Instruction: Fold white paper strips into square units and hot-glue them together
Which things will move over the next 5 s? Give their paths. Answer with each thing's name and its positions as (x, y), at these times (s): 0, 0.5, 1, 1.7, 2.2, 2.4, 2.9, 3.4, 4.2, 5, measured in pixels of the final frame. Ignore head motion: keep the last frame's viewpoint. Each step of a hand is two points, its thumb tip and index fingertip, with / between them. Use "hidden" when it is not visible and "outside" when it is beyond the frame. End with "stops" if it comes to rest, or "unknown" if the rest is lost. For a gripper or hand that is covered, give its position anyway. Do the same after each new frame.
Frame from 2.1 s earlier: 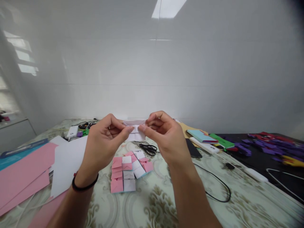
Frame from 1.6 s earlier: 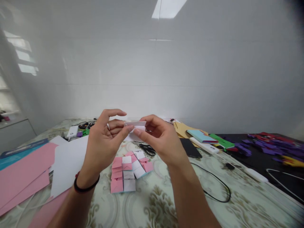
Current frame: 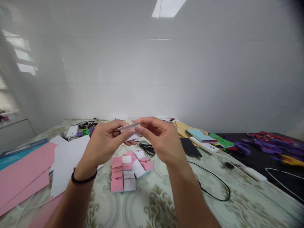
white folded paper strip: (131, 130) (131, 135) (138, 135) (134, 133) (132, 135) (132, 136) (132, 139) (126, 131) (135, 131) (134, 132)
left hand: (136, 130)/(135, 134) (128, 127)/(133, 141) (135, 128)/(130, 131) (135, 129)/(133, 132) (131, 128)/(132, 131) (132, 128)/(133, 132) (133, 129)/(133, 138) (122, 121)/(126, 116) (132, 128)/(134, 125) (132, 130)/(133, 126)
right hand: (136, 126)/(134, 122) (138, 134)/(134, 130) (140, 126)/(143, 129) (135, 127)/(137, 129) (132, 129)/(136, 132) (135, 128)/(140, 134) (133, 128)/(135, 131) (136, 140)/(130, 124) (137, 129)/(138, 126) (136, 129)/(136, 123)

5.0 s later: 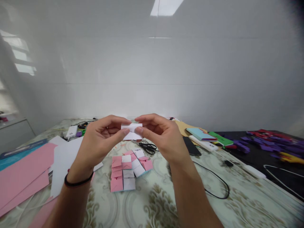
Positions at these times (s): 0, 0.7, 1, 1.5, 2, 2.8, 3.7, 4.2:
white folded paper strip: (132, 131) (132, 133) (131, 135) (132, 126) (131, 128) (132, 127) (134, 123) (133, 123)
left hand: (131, 129)/(131, 125) (132, 130)/(131, 129) (131, 129)/(131, 130) (129, 129)/(128, 122) (128, 128)/(127, 122) (126, 128)/(125, 124) (128, 126)/(128, 116) (130, 127)/(125, 117)
right hand: (134, 128)/(134, 122) (131, 128)/(132, 129) (132, 128)/(133, 131) (136, 127)/(134, 120) (137, 129)/(133, 120) (138, 127)/(132, 125) (141, 126)/(132, 130) (137, 125)/(136, 108)

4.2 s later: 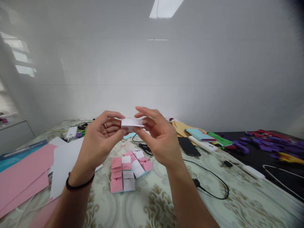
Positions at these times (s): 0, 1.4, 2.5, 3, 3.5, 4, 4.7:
white folded paper strip: (132, 124) (129, 133) (132, 129) (130, 127) (131, 133) (131, 183) (131, 196)
left hand: (129, 128)/(124, 119) (132, 133)/(128, 140) (133, 130)/(131, 135) (127, 125)/(125, 132) (133, 132)/(132, 136) (134, 181)/(131, 191) (132, 194)/(127, 205)
right hand: (136, 127)/(135, 110) (131, 132)/(133, 136) (138, 124)/(139, 128) (138, 123)/(139, 129) (133, 132)/(134, 135) (130, 182)/(139, 189) (134, 197)/(144, 200)

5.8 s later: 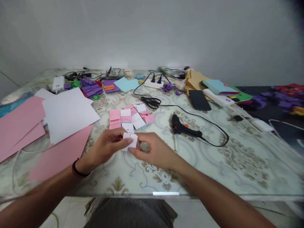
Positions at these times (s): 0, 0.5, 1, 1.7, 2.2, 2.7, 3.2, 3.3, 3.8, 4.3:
white folded paper strip: (130, 141) (132, 148) (131, 144) (133, 144) (135, 145) (130, 139) (130, 139) (130, 139) (131, 135) (132, 140)
left hand: (133, 139)/(131, 143) (135, 146)/(131, 153) (133, 142)/(131, 147) (129, 140)/(129, 149) (133, 144)/(133, 149) (134, 141)/(134, 149) (133, 142)/(131, 151) (133, 140)/(130, 150) (129, 138)/(135, 131) (129, 142)/(140, 138)
right hand: (131, 148)/(142, 151) (132, 143)/(137, 147) (135, 142)/(143, 147) (138, 138)/(138, 143) (141, 144)/(140, 147) (136, 142)/(142, 146) (142, 146)/(145, 147) (141, 144)/(145, 147) (139, 137)/(140, 142) (136, 141)/(135, 141)

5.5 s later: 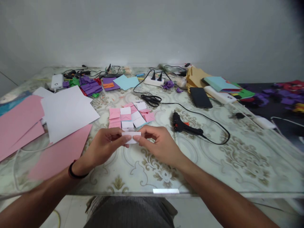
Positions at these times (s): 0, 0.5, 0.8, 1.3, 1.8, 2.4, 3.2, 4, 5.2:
white folded paper strip: (131, 137) (131, 135) (129, 138) (131, 129) (129, 131) (126, 129) (125, 137) (131, 133) (136, 134)
black hot glue gun: (184, 126) (184, 126) (184, 126) (184, 126) (184, 126) (184, 126) (182, 126) (166, 134) (166, 137)
left hand: (132, 136)/(131, 145) (132, 135)/(128, 143) (133, 138)/(134, 140) (126, 132)/(128, 130) (128, 133)/(127, 129) (126, 136)/(127, 122) (121, 140)/(132, 132) (127, 140)/(134, 126) (130, 144)/(137, 124)
right hand: (134, 136)/(141, 144) (133, 135)/(140, 142) (132, 138)/(137, 142) (139, 133)/(132, 131) (133, 137)/(134, 136) (133, 141)/(125, 130) (187, 131)/(182, 124) (152, 142)/(160, 143) (154, 145)/(168, 145)

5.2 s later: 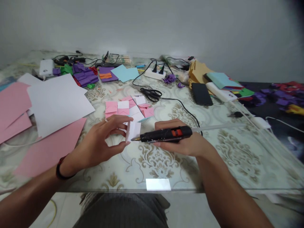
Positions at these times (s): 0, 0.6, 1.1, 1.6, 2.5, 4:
white folded paper strip: (133, 131) (135, 136) (135, 138) (132, 130) (134, 136) (130, 135)
black hot glue gun: (165, 135) (171, 130) (171, 127) (175, 126) (161, 123) (157, 124)
left hand: (127, 141)/(135, 120) (127, 146)/(137, 123) (127, 148)/(138, 124) (126, 141)/(129, 118) (130, 143)/(132, 136) (129, 135)/(128, 129)
right hand: (153, 143)/(167, 143) (155, 139)/(168, 140) (155, 134)/(163, 136) (156, 133)/(162, 133) (138, 138)/(139, 130) (138, 133)/(143, 134)

